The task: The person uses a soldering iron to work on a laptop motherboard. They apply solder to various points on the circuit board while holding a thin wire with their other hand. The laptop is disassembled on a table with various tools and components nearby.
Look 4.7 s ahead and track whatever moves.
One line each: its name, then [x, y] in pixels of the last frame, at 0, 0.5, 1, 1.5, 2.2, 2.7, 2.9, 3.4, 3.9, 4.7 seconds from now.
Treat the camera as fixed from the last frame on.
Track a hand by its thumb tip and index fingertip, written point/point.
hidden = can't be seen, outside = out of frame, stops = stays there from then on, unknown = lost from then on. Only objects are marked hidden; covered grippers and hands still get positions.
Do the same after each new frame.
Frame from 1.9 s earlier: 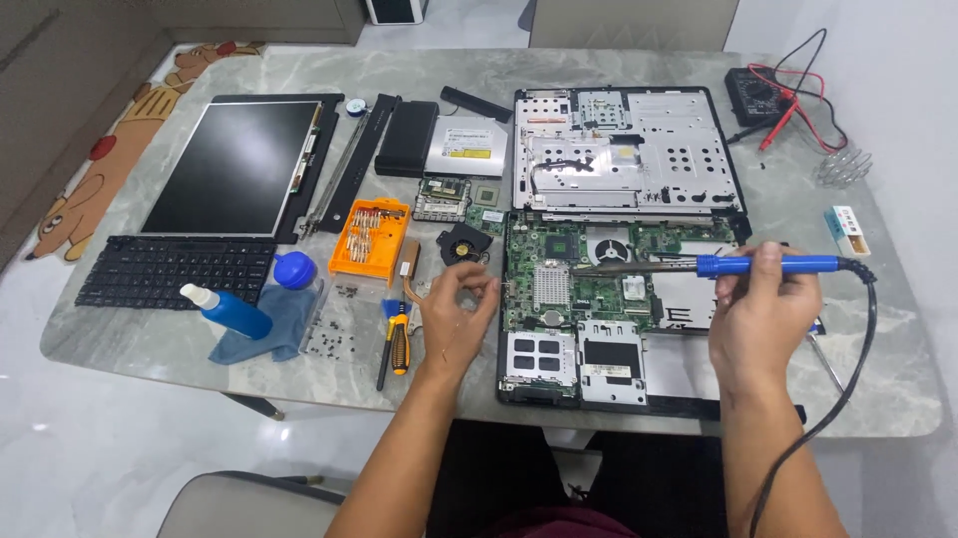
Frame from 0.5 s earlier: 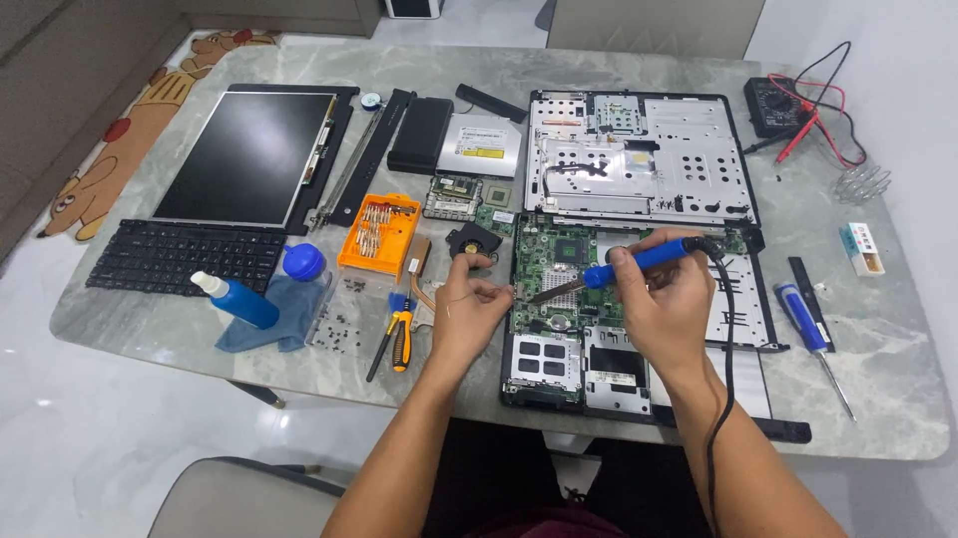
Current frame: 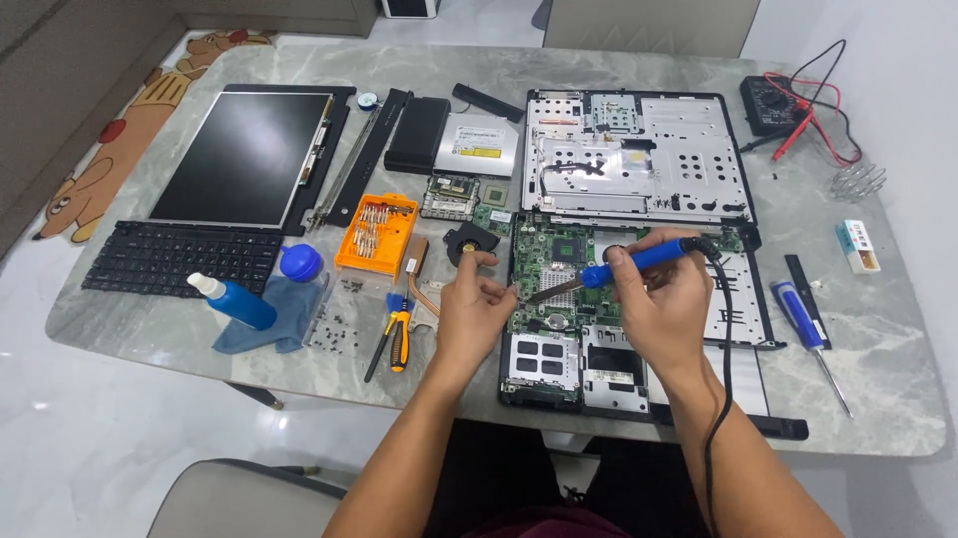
blue soldering iron: [606, 273] [601, 283] [599, 286] [596, 286] [597, 285] [598, 286] [598, 285] [597, 286] [896, 278] outside
left hand: [510, 293]/[497, 266] [510, 293]/[497, 266] [515, 292]/[505, 266] [514, 289]/[505, 266] [514, 288]/[506, 265] [516, 289]/[507, 266] [517, 290]/[510, 267] [516, 291]/[509, 268] [519, 294]/[508, 280] [511, 297]/[493, 290]
right hand: [616, 251]/[635, 249] [611, 263]/[632, 263] [615, 267]/[639, 266] [613, 267]/[636, 267] [611, 267]/[635, 269] [610, 268]/[633, 268] [609, 269]/[633, 268] [610, 268]/[634, 269] outside outside

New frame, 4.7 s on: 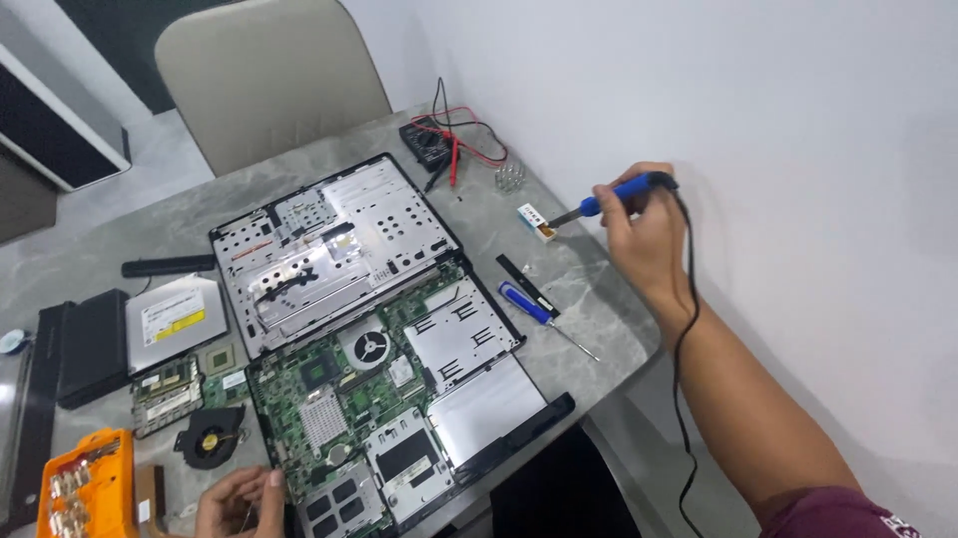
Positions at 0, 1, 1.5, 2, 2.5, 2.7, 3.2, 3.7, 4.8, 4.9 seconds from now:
blue soldering iron: [602, 202] [580, 203] [578, 202] [600, 188] [429, 348] [389, 389] [421, 409] [463, 413] [415, 406] [414, 404]
thin solder wire: hidden hidden hidden hidden [296, 504] [310, 504] [303, 486] [301, 468] [248, 518] [245, 520]
left hand: [278, 465]/[258, 470] [265, 469]/[212, 468] [263, 471]/[246, 486] [262, 475]/[230, 479] [308, 499]/outside [314, 502]/outside [310, 484]/outside [306, 467]/[278, 491] [281, 476]/[237, 482] [262, 474]/[223, 472]
right hand: [602, 187]/[619, 190] [570, 192]/[589, 191] [567, 191]/[588, 190] [605, 179]/[632, 176] [423, 412]/[423, 409] [375, 483]/[372, 470] [468, 459]/[489, 419] [511, 393]/[533, 381] [454, 382]/[473, 372] [451, 381]/[468, 366]

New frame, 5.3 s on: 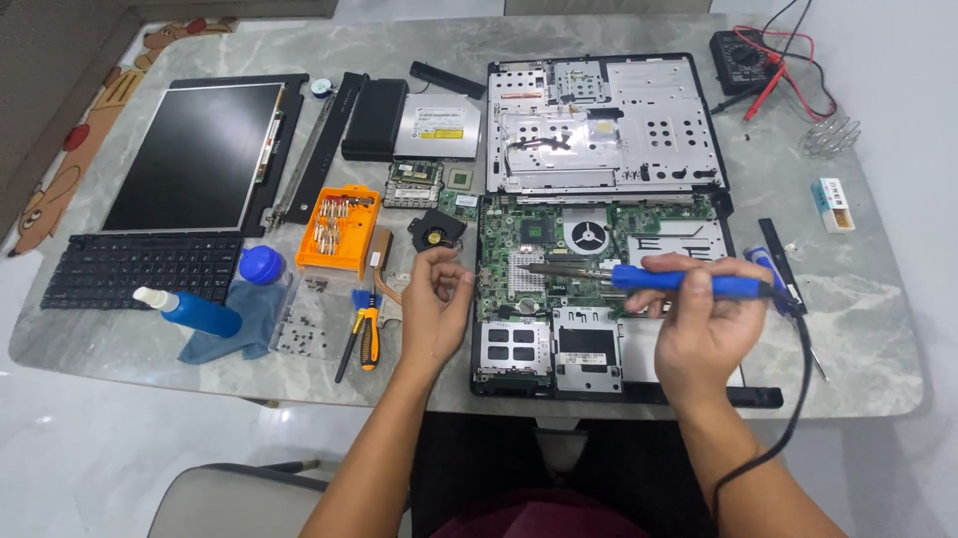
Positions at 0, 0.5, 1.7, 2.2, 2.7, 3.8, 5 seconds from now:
blue soldering iron: [644, 278] [605, 283] [573, 291] [566, 292] [565, 291] [573, 301] [588, 280]
thin solder wire: [454, 300] [455, 299] [454, 293] [453, 293] [451, 292] [452, 290] [477, 280]
right hand: [703, 268]/[707, 268] [647, 267]/[653, 270] [599, 274]/[608, 280] [590, 273]/[599, 278] [591, 271]/[597, 278] [597, 287]/[603, 299] [629, 255]/[632, 258]

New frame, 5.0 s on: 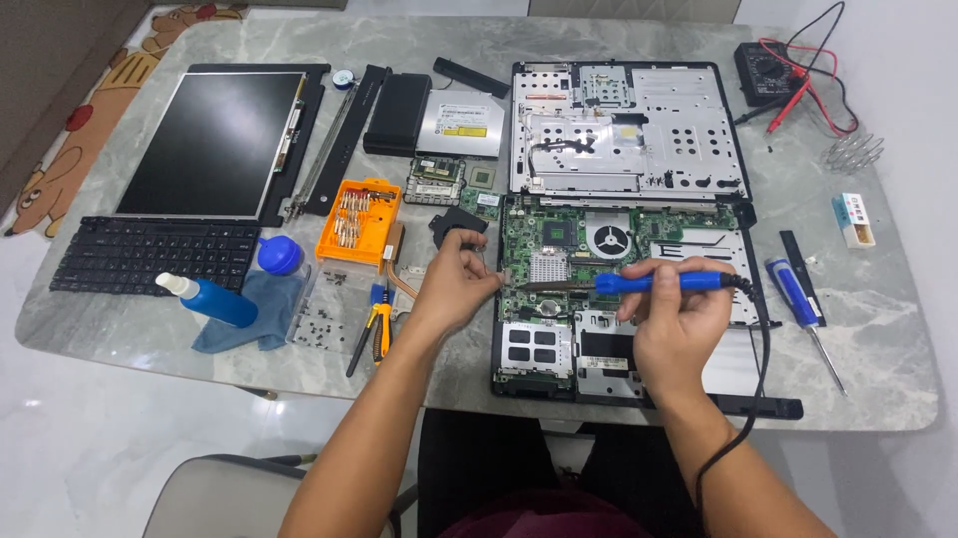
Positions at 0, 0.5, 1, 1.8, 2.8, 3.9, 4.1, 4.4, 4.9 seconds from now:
right hand: [668, 261]/[670, 264] [671, 255]/[676, 259] [665, 257]/[669, 258] [668, 258]/[673, 261] [652, 266]/[660, 269] stops

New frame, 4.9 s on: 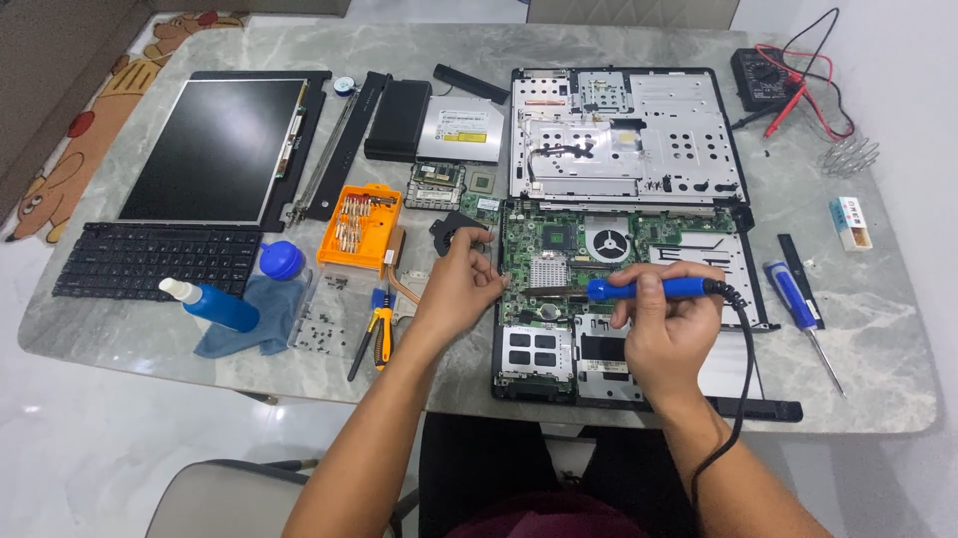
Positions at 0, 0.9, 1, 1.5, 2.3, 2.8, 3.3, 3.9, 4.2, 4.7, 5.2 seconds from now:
thin solder wire: [504, 284] [504, 284] [505, 284] [504, 284] [506, 284] [504, 285] [505, 285] [508, 283] [517, 288] [521, 304] [527, 308]
left hand: [502, 283]/[489, 242] [503, 284]/[490, 241] [502, 284]/[490, 241] [502, 284]/[490, 240] [502, 285]/[489, 241] [502, 284]/[489, 240] [506, 284]/[491, 243] [508, 286]/[496, 245] [514, 292]/[505, 249] [518, 312]/[511, 265] [522, 314]/[507, 272]
right hand: [649, 269]/[654, 272] [646, 268]/[653, 272] [647, 265]/[654, 270] [660, 258]/[664, 261] [670, 259]/[674, 262] [665, 259]/[669, 262] [647, 266]/[653, 268] [651, 281]/[656, 284] [656, 276]/[661, 279] [660, 277]/[668, 279] [661, 287]/[670, 288]

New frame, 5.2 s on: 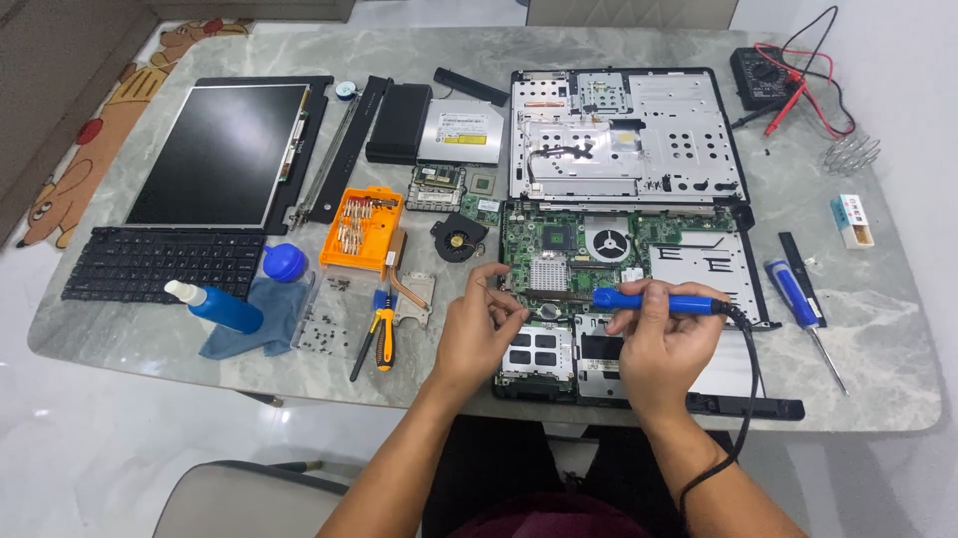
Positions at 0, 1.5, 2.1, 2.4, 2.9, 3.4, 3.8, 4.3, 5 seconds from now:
blue soldering iron: [620, 300] [631, 295] [634, 296] [635, 295] [643, 294] [638, 297] stops
right hand: [657, 285]/[666, 286] [684, 276]/[687, 280] [687, 275]/[687, 280] [689, 275]/[690, 281] [699, 277]/[700, 282] [695, 280]/[696, 283] [688, 282]/[692, 284] stops

